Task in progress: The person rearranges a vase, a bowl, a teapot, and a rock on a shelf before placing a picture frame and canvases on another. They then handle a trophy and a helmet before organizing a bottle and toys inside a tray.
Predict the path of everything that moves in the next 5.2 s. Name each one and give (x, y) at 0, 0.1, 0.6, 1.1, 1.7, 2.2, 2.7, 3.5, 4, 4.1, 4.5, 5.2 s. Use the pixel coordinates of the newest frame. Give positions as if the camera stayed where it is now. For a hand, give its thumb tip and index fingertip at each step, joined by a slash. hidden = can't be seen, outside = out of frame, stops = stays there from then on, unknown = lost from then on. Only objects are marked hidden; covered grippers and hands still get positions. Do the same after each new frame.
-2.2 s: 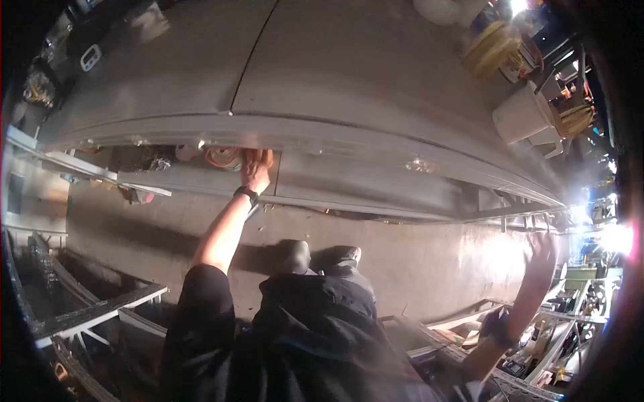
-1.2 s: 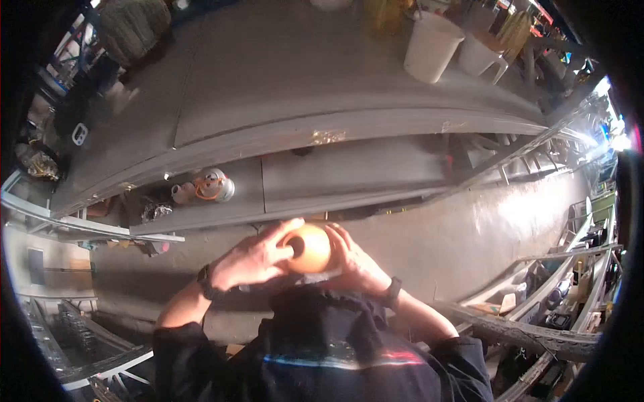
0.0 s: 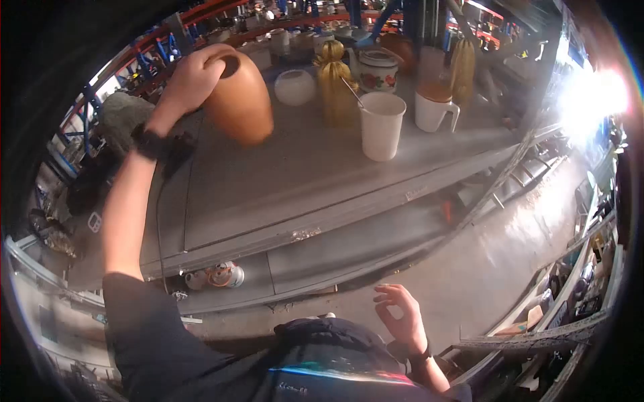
dark glossy vase: (301, 230) (301, 230) (301, 230) (301, 230) (311, 236) (319, 242) (371, 340) (219, 155) (243, 113) (240, 123) stops
left hand: (218, 61)/(230, 50) (230, 62)/(237, 54) (236, 63)/(235, 63) (199, 245)/(226, 230) (303, 224)/(295, 213) (314, 239)/(311, 230) (372, 335)/(375, 322) (180, 346)/(172, 334) (188, 336)/(188, 332) (195, 334)/(196, 330) unknown
right hand: (380, 307)/(381, 290) (385, 313)/(386, 299) (383, 323)/(386, 313) (393, 325)/(395, 316) (398, 350)/(400, 342) (394, 357)/(397, 351) (353, 361)/(379, 317) (207, 177)/(238, 112) (224, 131)/(256, 89) (224, 133)/(253, 89) unknown

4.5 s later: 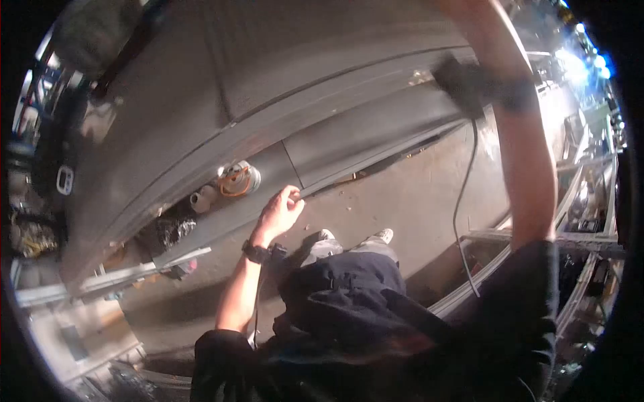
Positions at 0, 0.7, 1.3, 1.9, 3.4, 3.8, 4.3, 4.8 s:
round red bowl: hidden (288, 130) (428, 244) outside outside stops
white rooster teapot with orange handle: (240, 180) (240, 180) (240, 180) (240, 180) (240, 180) (240, 180) (238, 179) (254, 261)

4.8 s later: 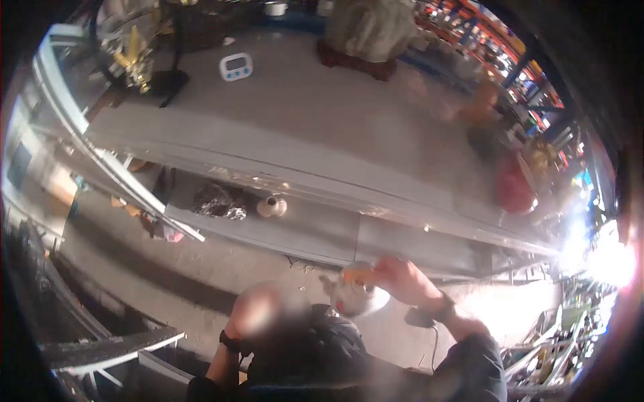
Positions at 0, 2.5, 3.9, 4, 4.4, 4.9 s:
white rooster teapot with orange handle: (358, 291) (409, 88) stops
small cream ceramic vase: (272, 206) hidden (330, 71) (326, 72) (346, 76) (341, 76)
left hand: (276, 299)/(273, 292) (273, 218)/(270, 215) (356, 61)/(340, 50) (351, 61)/(340, 50) (359, 76)/(343, 45) (289, 326)/(288, 320)
right hand: (370, 279)/(376, 274) (391, 365)/(388, 367) (407, 344)/(407, 339) (405, 347)/(405, 342) (404, 335)/(402, 330) (348, 285)/(346, 276)

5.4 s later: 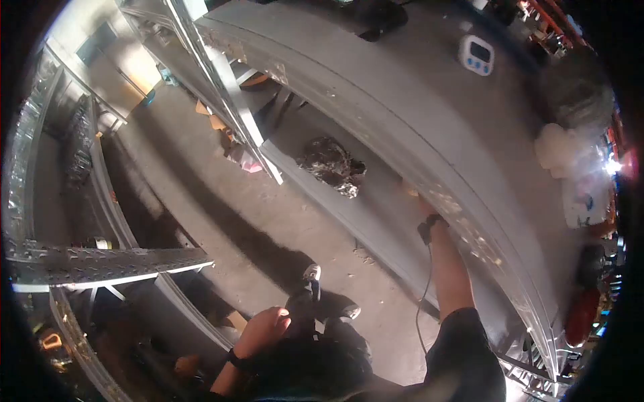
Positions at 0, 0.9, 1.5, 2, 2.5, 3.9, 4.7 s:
woven bamboo basket: (412, 189) (430, 356) (542, 36) (519, 44) stops
dark jagged rock: (332, 167) (332, 167) (332, 167) (332, 167) (332, 167) (321, 246) (533, 312)
left hand: (289, 321)/(286, 315) (319, 285)/(318, 276) (289, 289)/(287, 281) (286, 296)/(282, 287) (297, 283)/(296, 275) (281, 236)/(285, 230) (484, 251)/(437, 171)
right hand: (410, 202)/(414, 193) (458, 401)/(481, 367) (548, 29)/(551, 20) (527, 22)/(527, 15) outside/(369, 373) (345, 263)/(365, 253) outside/(566, 317)

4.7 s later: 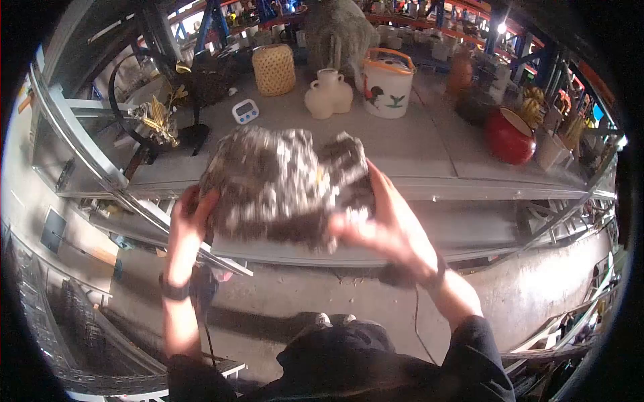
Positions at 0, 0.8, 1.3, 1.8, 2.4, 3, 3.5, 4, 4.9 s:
dark jagged rock: (287, 187) (288, 139) (290, 141) (289, 138) (289, 138) hidden hidden hidden hidden
left hand: (209, 192)/(205, 187) (242, 143)/(243, 149) (240, 137)/(234, 158) (226, 336)/(226, 333) (145, 327)/(144, 323) (105, 303)/(107, 303) (88, 288)/(90, 287) (73, 274)/(75, 275) (70, 249)/(71, 250)
right hand: (331, 236)/(366, 160) (331, 131)/(357, 149) (341, 128)/(345, 127) (308, 276)/(300, 271) (173, 296)/(180, 294) (118, 255)/(119, 258) (97, 240)/(99, 242) (92, 225)/(94, 227) (86, 198)/(92, 204)

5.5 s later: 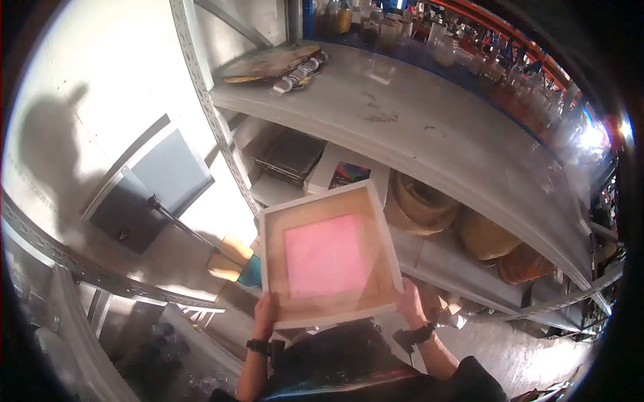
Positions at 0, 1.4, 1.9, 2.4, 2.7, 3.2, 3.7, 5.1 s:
white picture frame with pink center: (326, 255) (393, 104) (394, 110) stops
wrapped white canvas with colorful label: (347, 172) (347, 172) (347, 172) (348, 190) (346, 187) (394, 223) (480, 323) (505, 177)
wrapped white canvas with colorful label: hidden hidden hidden hidden hidden (336, 180) (349, 188) (413, 248)
left hand: (269, 294)/(277, 300) (362, 80)/(336, 77) (316, 193)/(303, 187) (319, 185)/(315, 176) (318, 163)/(314, 161) (345, 227)/(346, 229) (335, 204)/(346, 184) (362, 237)/(369, 236)
right hand: (388, 286)/(393, 285) (461, 149)/(458, 151) (408, 286)/(405, 284) (381, 210)/(388, 213) (381, 206)/(384, 207) (437, 250)/(436, 251) (510, 387)/(516, 388) (436, 302)/(471, 285)

